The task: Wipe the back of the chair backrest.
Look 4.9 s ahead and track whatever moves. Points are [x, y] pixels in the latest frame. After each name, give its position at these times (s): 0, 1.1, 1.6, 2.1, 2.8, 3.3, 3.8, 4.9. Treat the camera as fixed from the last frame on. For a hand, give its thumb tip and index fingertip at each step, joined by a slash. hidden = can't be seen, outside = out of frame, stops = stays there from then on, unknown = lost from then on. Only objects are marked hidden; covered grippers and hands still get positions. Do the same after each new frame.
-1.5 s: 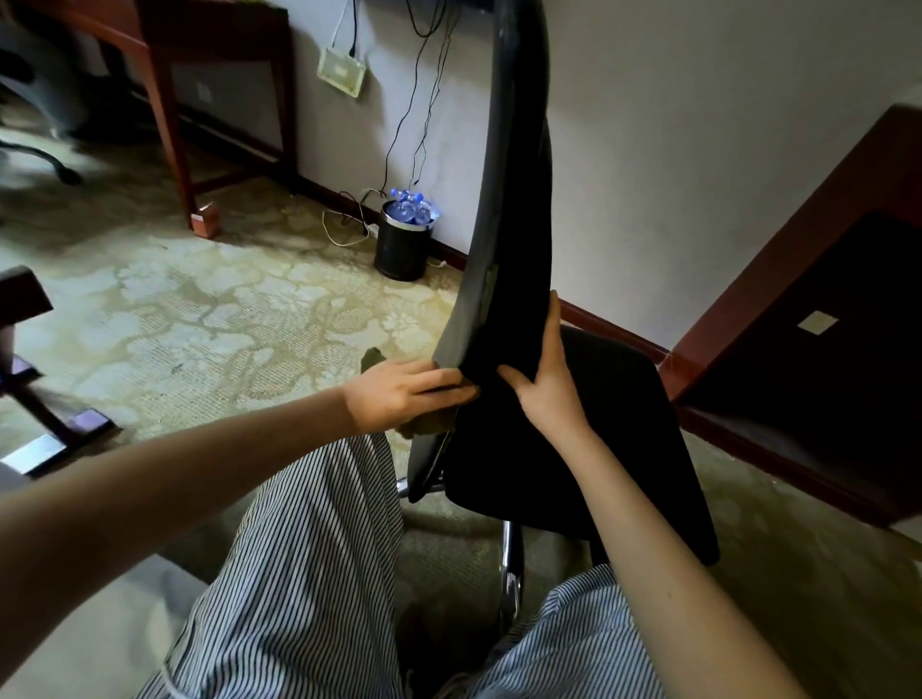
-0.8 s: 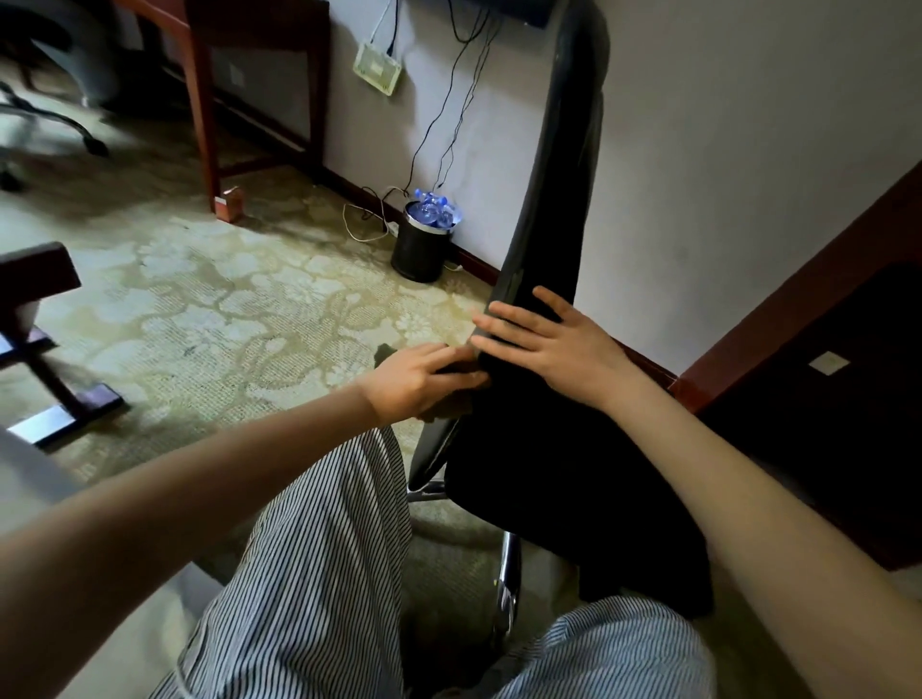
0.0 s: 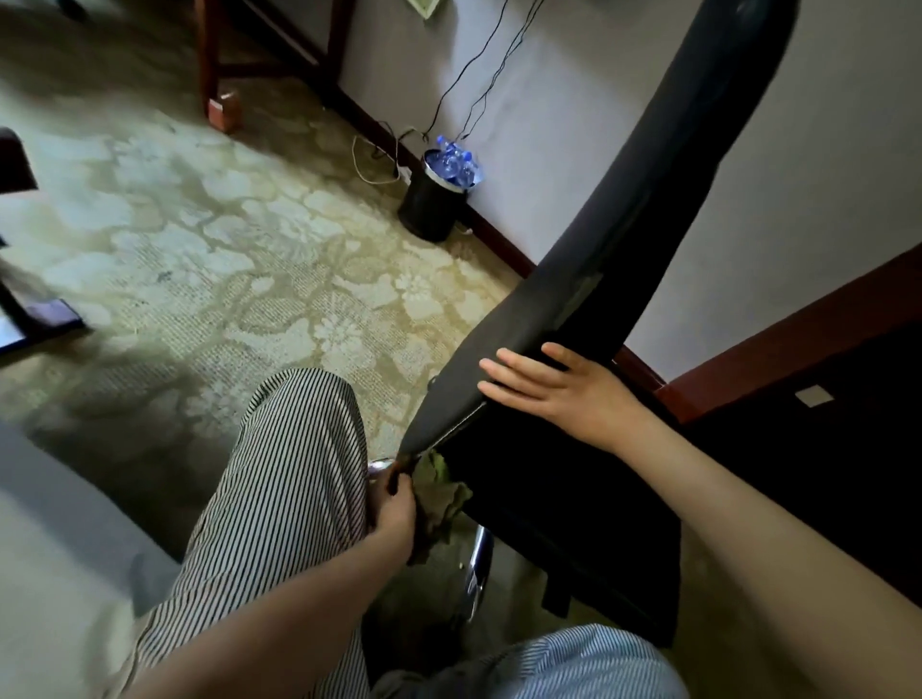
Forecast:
olive green cloth: [436, 497] [452, 477] [469, 471] [494, 462] [502, 462] [488, 461] [510, 449] [523, 432]
left hand: [401, 475]/[405, 465] [419, 463]/[416, 453] [431, 449]/[425, 439] [455, 433]/[446, 423] [463, 425]/[452, 413] [453, 424]/[439, 410] [483, 406]/[467, 379] [489, 386]/[480, 364]
right hand: [539, 378]/[492, 363] [523, 376]/[484, 358] [518, 378]/[486, 351] [526, 370]/[490, 350] [530, 372]/[490, 352] [532, 378]/[491, 352] [542, 370]/[496, 352] [579, 366]/[528, 330]

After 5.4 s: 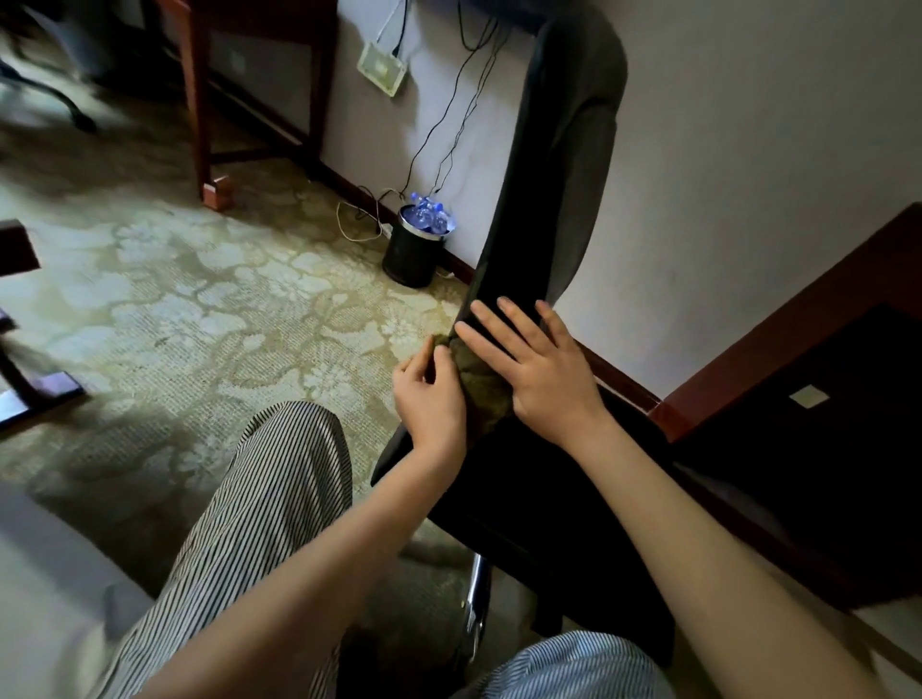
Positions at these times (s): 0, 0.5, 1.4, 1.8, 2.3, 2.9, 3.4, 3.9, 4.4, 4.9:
olive green cloth: [478, 396] [454, 400] [481, 434] [535, 520] [717, 234] outside [722, 196] [914, 339] outside outside
black office chair: [511, 368] [515, 361] [532, 408] [600, 458] [705, 507] [746, 517] [751, 512] [731, 508] [732, 512] [757, 497]
left hand: [436, 345]/[429, 333] [453, 355]/[445, 317] [500, 363]/[514, 338] [602, 454]/[608, 441] [733, 128]/[733, 72] outside [748, 66]/[761, 55] outside outside outside
right hand: [513, 357]/[465, 313] [531, 359]/[487, 293] [544, 343]/[546, 278] [718, 294]/[756, 190] outside outside outside outside outside outside

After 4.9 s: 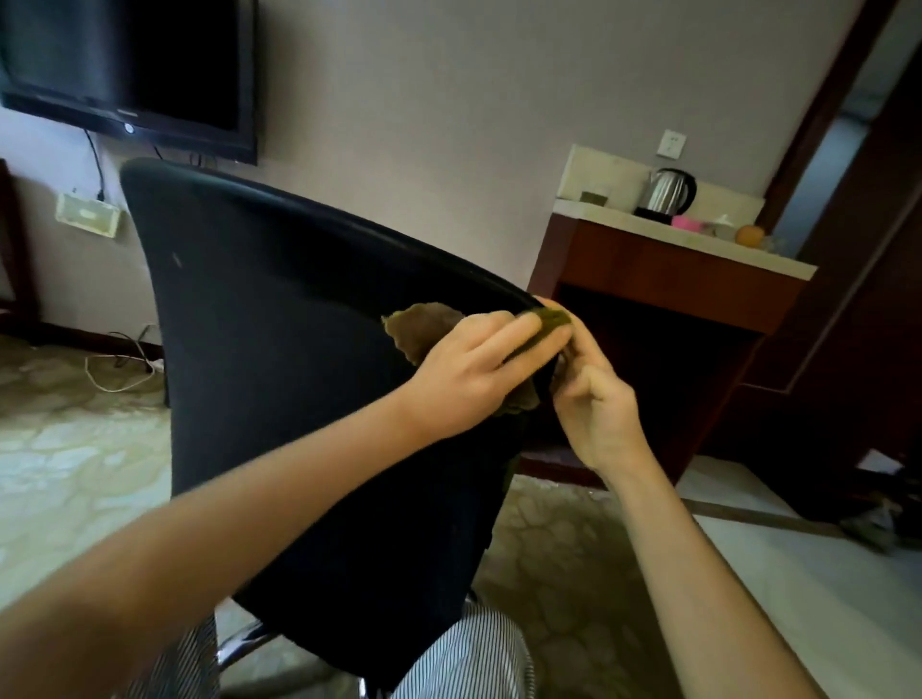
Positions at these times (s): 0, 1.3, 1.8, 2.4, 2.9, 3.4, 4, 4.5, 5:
olive green cloth: [468, 343] [296, 297] [335, 282] [301, 265] [175, 231] [301, 255] [169, 255] [273, 263] [182, 250]
black office chair: [346, 425] [312, 437] [326, 432] [327, 411] [309, 403] [299, 394] [276, 387] [284, 392] [280, 383]
left hand: [530, 350]/[558, 322] [246, 244]/[225, 204] [336, 227]/[335, 184] [262, 209]/[260, 175] [108, 191]/[114, 167] [229, 221]/[195, 202] [123, 236]/[134, 242] [249, 242]/[222, 240] [145, 245]/[139, 233]
right hand: [559, 396]/[529, 317] [430, 279]/[444, 235] [390, 262]/[401, 206] [371, 249]/[381, 197] [363, 264]/[374, 215] [343, 258]/[353, 207] [324, 245]/[343, 203] [319, 250]/[330, 197] [303, 243]/[316, 193]

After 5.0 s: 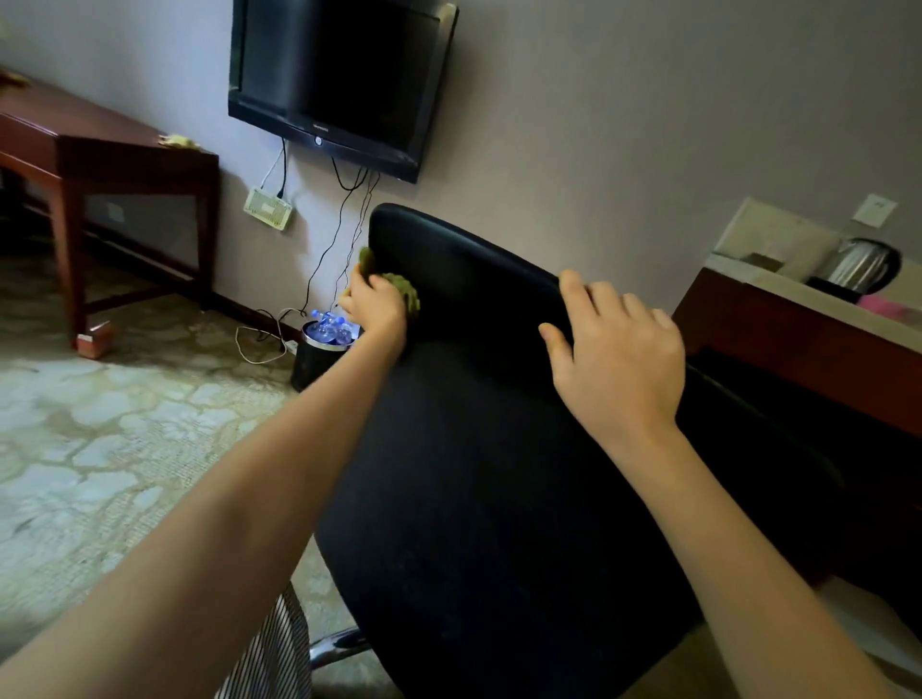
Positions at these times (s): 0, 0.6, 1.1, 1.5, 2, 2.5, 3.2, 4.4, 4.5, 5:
olive green cloth: [396, 288] [495, 331] [407, 271] [377, 312] [421, 300] [416, 383] [421, 359] [543, 413] [543, 370] [537, 449]
black office chair: [507, 468] [501, 468] [501, 452] [508, 460] [528, 480] [520, 468] [509, 459] [495, 461] [494, 463] [514, 492]
left hand: [371, 282]/[363, 267] [481, 325]/[455, 307] [380, 266]/[378, 255] [352, 306]/[349, 302] [388, 285]/[371, 267] [390, 366]/[375, 348] [400, 340]/[386, 315] [530, 383]/[513, 337] [529, 340]/[515, 290] [521, 422]/[515, 376]
right hand: [555, 326]/[585, 279] [537, 317]/[568, 272] [541, 317]/[569, 273] [559, 322]/[585, 284] [595, 340]/[619, 299] [588, 328]/[614, 291] [563, 327]/[590, 285] [586, 398]/[570, 335] [591, 395]/[578, 342] [657, 462]/[652, 411]

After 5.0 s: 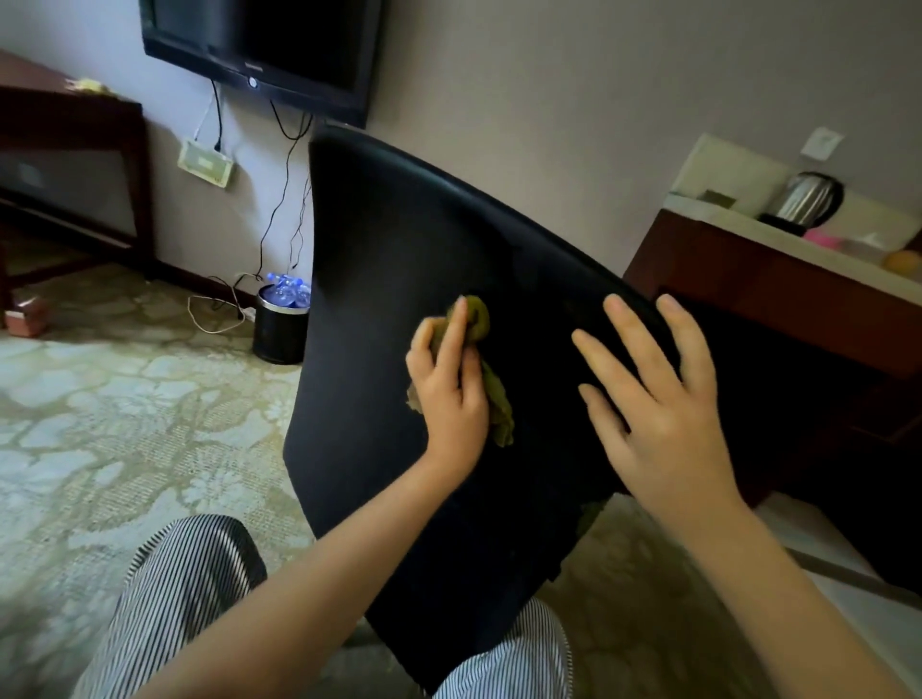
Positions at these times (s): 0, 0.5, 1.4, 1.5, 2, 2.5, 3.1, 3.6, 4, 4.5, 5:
olive green cloth: [483, 375] [552, 299] [769, 375] [767, 385] [778, 399] [686, 446] [641, 455] [580, 436] [599, 371] [569, 401] [485, 431]
black office chair: [454, 411] [475, 432] [575, 467] [569, 464] [544, 453] [527, 451] [515, 441] [512, 429] [503, 422] stops
left hand: [465, 349]/[456, 303] [555, 261]/[560, 225] [797, 427]/[860, 432] [808, 433]/[857, 431] [807, 447]/[854, 446] [706, 490]/[737, 496] [654, 498]/[666, 504] [600, 471]/[636, 479] [637, 406]/[678, 407] [591, 432]/[624, 438] [502, 456]/[522, 466]
right hand: [590, 371]/[584, 321] [612, 413]/[699, 358] [847, 453]/[807, 415] [844, 458]/[810, 418] [793, 483]/[749, 452] [790, 500]/[743, 463] [742, 502]/[733, 468] [648, 495]/[700, 462] [637, 494]/[685, 466] [620, 487]/[685, 455] [557, 483]/[620, 432]

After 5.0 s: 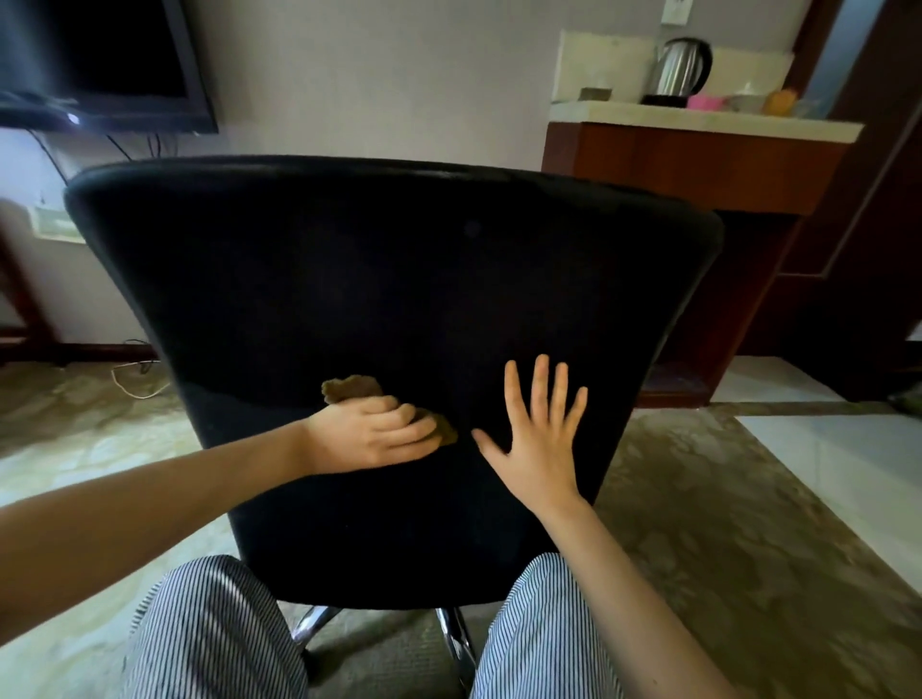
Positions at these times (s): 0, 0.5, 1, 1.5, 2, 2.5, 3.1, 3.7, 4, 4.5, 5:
olive green cloth: [382, 401] [350, 359] [297, 330] [328, 395] [279, 427] [218, 364] [203, 371] [175, 417] [221, 416] [278, 433] [279, 404]
black office chair: [396, 382] [396, 386] [407, 380] [423, 389] [417, 381] [430, 380] [429, 374] [390, 375] stops
left hand: [404, 419]/[433, 421] [385, 375]/[417, 366] [336, 348]/[375, 344] [353, 413]/[392, 409] [304, 438]/[339, 435] [247, 374]/[285, 362] [238, 373]/[257, 364] [149, 407]/[122, 388] [190, 406]/[173, 396] [267, 414]/[244, 394] [251, 393]/[225, 376]
right hand: [476, 425]/[515, 354] [431, 442]/[442, 370] [469, 448]/[476, 373] [469, 443]/[485, 369] [384, 436]/[396, 337] [392, 427]/[419, 350] [410, 431]/[431, 349] [353, 435]/[339, 344] [365, 438]/[335, 358] [395, 441]/[357, 361] [336, 438]/[317, 355]

